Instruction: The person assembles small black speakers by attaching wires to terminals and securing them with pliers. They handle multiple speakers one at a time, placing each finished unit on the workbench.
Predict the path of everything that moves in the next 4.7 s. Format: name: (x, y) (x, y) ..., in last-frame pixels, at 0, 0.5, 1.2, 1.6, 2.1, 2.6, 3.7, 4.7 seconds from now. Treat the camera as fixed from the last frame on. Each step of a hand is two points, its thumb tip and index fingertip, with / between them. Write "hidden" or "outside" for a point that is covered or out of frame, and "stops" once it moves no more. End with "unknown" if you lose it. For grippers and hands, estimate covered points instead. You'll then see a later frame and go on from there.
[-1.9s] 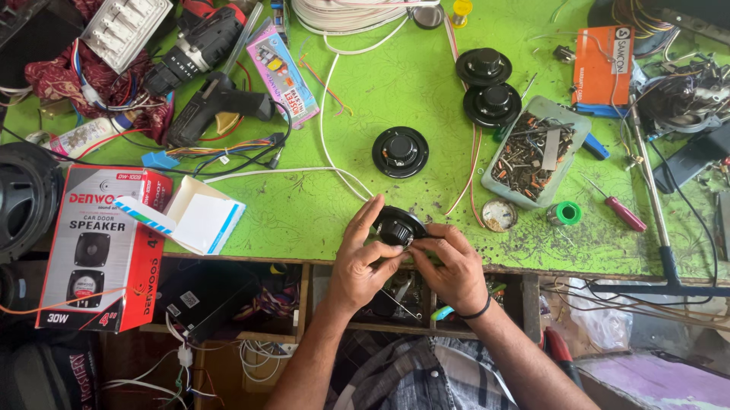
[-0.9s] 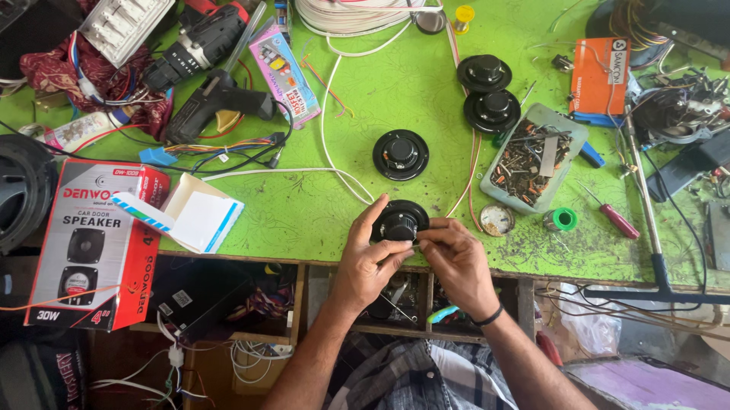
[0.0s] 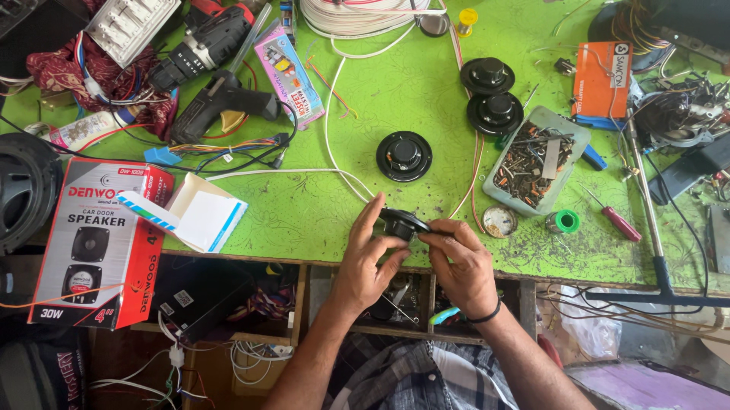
right hand: (434, 248)/(422, 235) (420, 246)/(421, 239) (427, 249)/(428, 230) (425, 249)/(422, 234) (418, 248)/(418, 238) (423, 246)/(423, 236) (422, 257)/(418, 245) (417, 254)/(419, 245)

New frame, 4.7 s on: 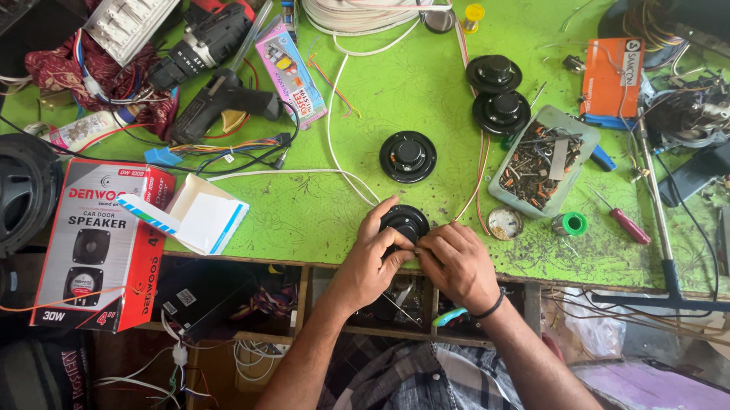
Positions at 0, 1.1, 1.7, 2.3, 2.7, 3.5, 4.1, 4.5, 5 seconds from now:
small round black speaker: (404, 225) (408, 222) (408, 224) (405, 226) (404, 226) (352, 180) stops
small round black speaker: (502, 110) (502, 110) (502, 110) (502, 110) (502, 110) (502, 110) (495, 112) (505, 125) (415, 229)
left hand: (413, 256)/(406, 249) (415, 250)/(402, 240) (416, 249)/(400, 243) (413, 250)/(394, 220) (408, 248)/(395, 195) (365, 197)/(330, 144) (333, 198)/(308, 175) (329, 203)/(310, 185) (408, 242)/(404, 212)
right hand: (420, 255)/(422, 245) (416, 237)/(414, 227) (423, 242)/(415, 230) (424, 255)/(425, 210) (405, 266)/(428, 208) (389, 182)/(412, 129) (471, 139)/(510, 95) (479, 163)/(522, 108) (418, 275)/(437, 236)

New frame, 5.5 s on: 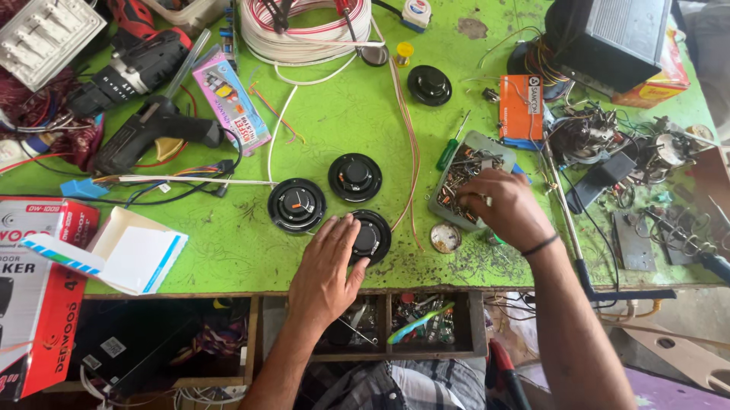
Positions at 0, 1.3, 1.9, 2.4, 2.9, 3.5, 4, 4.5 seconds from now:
tiny capacitor with wire leads: hidden (473, 179) (472, 200) (408, 281) (397, 298) (402, 296) (404, 301) (400, 293)
left hand: (368, 260)/(353, 219) (370, 268)/(363, 252) (372, 287)/(369, 264) (404, 288)/(410, 283) (393, 297)/(400, 297) (392, 292)/(397, 296) (392, 303)/(401, 302) (393, 297)/(397, 291)
right hand: (470, 202)/(465, 197) (479, 183)/(477, 179) (476, 202)/(473, 198) (421, 296)/(419, 283) (401, 313)/(400, 293) (398, 314)/(413, 307) (403, 318)/(412, 309) (399, 303)/(407, 302)

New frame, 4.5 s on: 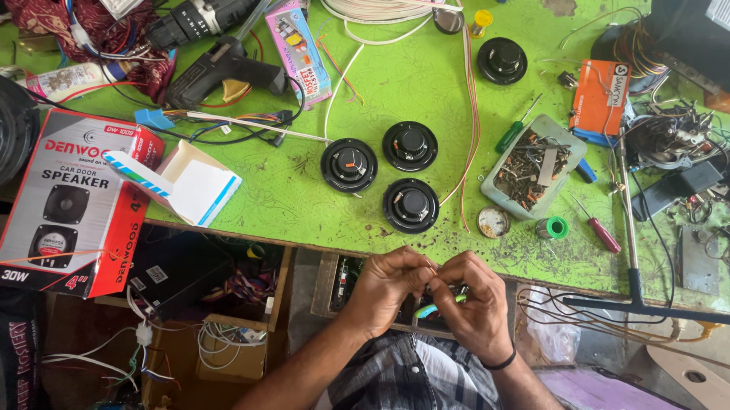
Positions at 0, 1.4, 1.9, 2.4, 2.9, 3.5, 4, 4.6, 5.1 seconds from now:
small round black speaker: (411, 205) (411, 205) (411, 205) (411, 205) (399, 206) (390, 210) (390, 208) stops
tiny capacitor with wire leads: (433, 271) (432, 271) (428, 272) (398, 227) (396, 228) (394, 229) (397, 227) (397, 229) (402, 229)
left hand: (425, 274)/(430, 269) (428, 276)/(432, 277) (428, 281)/(422, 280) (395, 236)/(398, 225) (397, 245)/(391, 237) (391, 233)/(383, 227) (393, 230)/(386, 224) (396, 232)/(386, 228) (401, 234)/(394, 224)
right hand: (431, 280)/(440, 281) (439, 280)/(443, 270) (434, 282)/(435, 270) (423, 233)/(441, 200) (408, 233)/(407, 197) (412, 236)/(408, 224) stops

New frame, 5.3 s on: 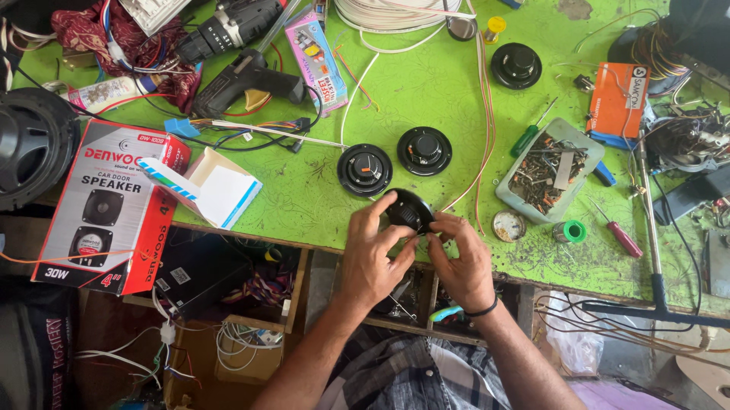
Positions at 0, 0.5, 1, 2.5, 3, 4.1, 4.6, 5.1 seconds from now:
left hand: (415, 244)/(407, 233) (403, 240)/(402, 231) (408, 240)/(406, 231) (403, 234)/(401, 223) (406, 238)/(408, 225) (404, 233)/(405, 224) (410, 234)/(402, 229) (419, 237)/(409, 233)
right hand: (429, 239)/(434, 222) (426, 232)/(428, 222) (421, 240)/(418, 225) (410, 233)/(412, 219) (413, 232)/(419, 220) (431, 238)/(419, 221) (424, 229)/(422, 217) (430, 226)/(430, 214)

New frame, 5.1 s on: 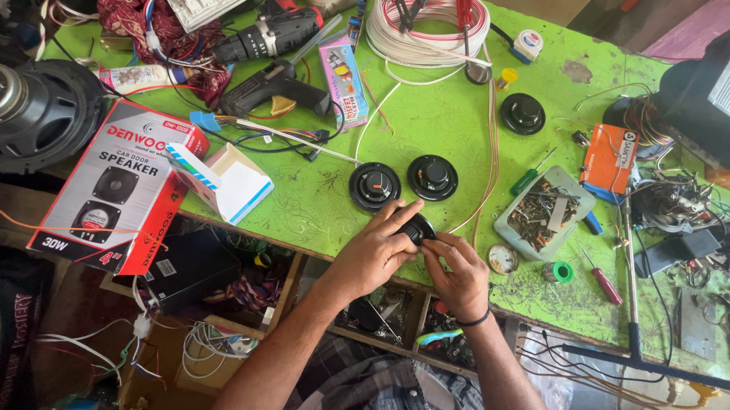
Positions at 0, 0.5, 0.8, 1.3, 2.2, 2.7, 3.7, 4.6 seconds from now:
small round black speaker: (417, 229) (425, 227) (426, 227) (428, 233) (429, 238) (414, 238) (422, 240) (417, 259)
left hand: (414, 259)/(405, 254) (413, 254)/(404, 251) (411, 254)/(404, 251) (413, 258)/(406, 258) (412, 261)/(411, 258) (417, 253)/(410, 248) (409, 251)/(414, 232) (416, 259)/(415, 255)
right hand: (426, 250)/(428, 239) (430, 255)/(435, 242) (433, 253)/(433, 243) (434, 254)/(437, 251) (441, 261)/(445, 256) (428, 265)/(437, 255) (431, 255)/(431, 241) (427, 261)/(428, 254)

